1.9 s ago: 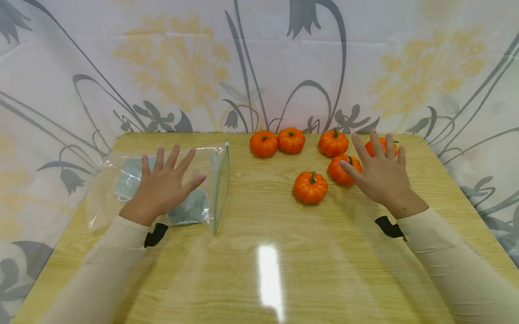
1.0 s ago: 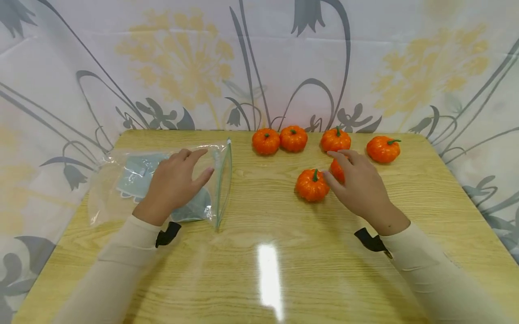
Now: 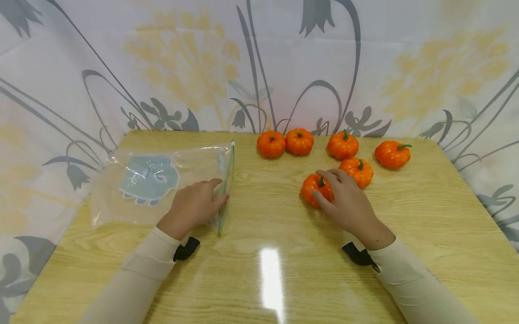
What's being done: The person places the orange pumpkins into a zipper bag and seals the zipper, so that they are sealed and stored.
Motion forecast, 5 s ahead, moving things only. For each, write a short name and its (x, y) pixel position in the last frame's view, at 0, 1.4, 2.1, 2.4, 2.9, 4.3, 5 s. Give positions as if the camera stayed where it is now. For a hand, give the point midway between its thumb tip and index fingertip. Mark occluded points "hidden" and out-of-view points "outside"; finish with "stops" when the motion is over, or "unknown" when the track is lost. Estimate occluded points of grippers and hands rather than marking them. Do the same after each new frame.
clear zipper bag with blue dinosaur print: (165, 185) (182, 192) (192, 194) (196, 195) (195, 195) (200, 193) (200, 194)
small orange pumpkin: (318, 190) (315, 191) (313, 190) (312, 190) (299, 187) (276, 193) (280, 196)
left hand: (228, 188) (247, 203) (256, 213) (263, 210) (263, 211) (259, 230) (256, 226)
right hand: (317, 182) (310, 190) (309, 190) (307, 190) (296, 187) (273, 196) (276, 197)

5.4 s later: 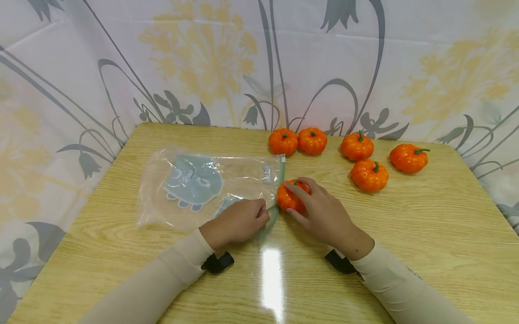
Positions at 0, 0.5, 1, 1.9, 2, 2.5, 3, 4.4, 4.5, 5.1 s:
clear zipper bag with blue dinosaur print: (209, 190) (205, 193) (205, 193) (218, 189) (219, 189) (221, 189) (221, 193) stops
small orange pumpkin: (294, 196) (292, 197) (291, 192) (289, 197) (287, 199) (284, 201) (281, 199) (275, 197) stops
left hand: (265, 217) (264, 213) (266, 214) (272, 210) (273, 210) (275, 214) (281, 217) (279, 224) stops

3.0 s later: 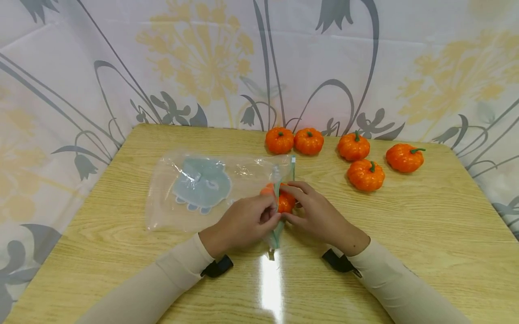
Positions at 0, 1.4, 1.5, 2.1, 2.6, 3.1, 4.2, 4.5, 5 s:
small orange pumpkin: (277, 199) (272, 198) (272, 198) (270, 196) (264, 194) stops
left hand: (277, 217) (276, 224) (276, 224) (276, 225) (268, 222) (264, 223) (266, 228) stops
right hand: (283, 201) (284, 197) (285, 197) (289, 198) (285, 198) (303, 167) (285, 140) (282, 140) (280, 144)

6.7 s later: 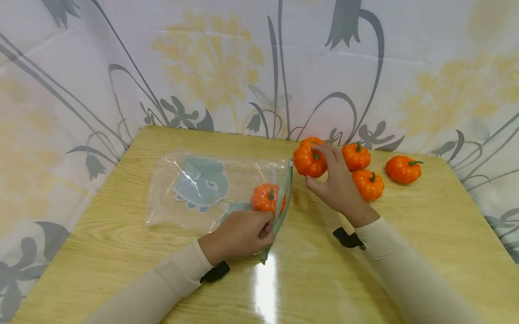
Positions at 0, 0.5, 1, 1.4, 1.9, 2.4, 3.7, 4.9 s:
small orange pumpkin: (310, 161) (315, 176) (309, 185) (303, 191) (299, 195) (298, 196) (289, 201) (285, 198)
right hand: (311, 164) (317, 177) (310, 185) (306, 192) (302, 197) (300, 200) (293, 201) (294, 200)

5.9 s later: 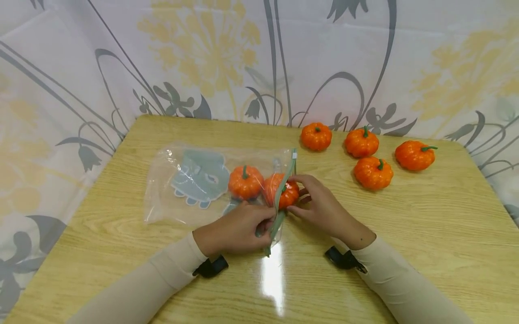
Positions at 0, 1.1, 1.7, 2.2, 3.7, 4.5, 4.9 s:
clear zipper bag with blue dinosaur print: (218, 187) (222, 179) (222, 177) (224, 182) stops
left hand: (269, 232) (261, 223) (260, 216) (266, 223) stops
right hand: (290, 194) (293, 190) (292, 190) (294, 192) (330, 162) (368, 159) (369, 163)

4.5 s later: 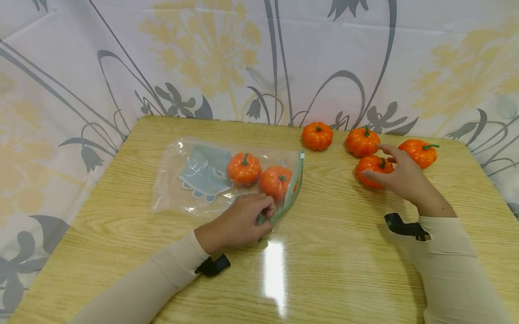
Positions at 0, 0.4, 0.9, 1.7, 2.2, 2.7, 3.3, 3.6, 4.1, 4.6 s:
small orange pumpkin: (374, 172) (372, 172) (361, 173) (348, 174) (330, 179) (325, 183) (318, 188) (318, 190) (311, 197) (307, 201)
right hand: (369, 158) (371, 162) (360, 166) (346, 168) (330, 174) (323, 177) (317, 182) (316, 185) (309, 192) (304, 197)

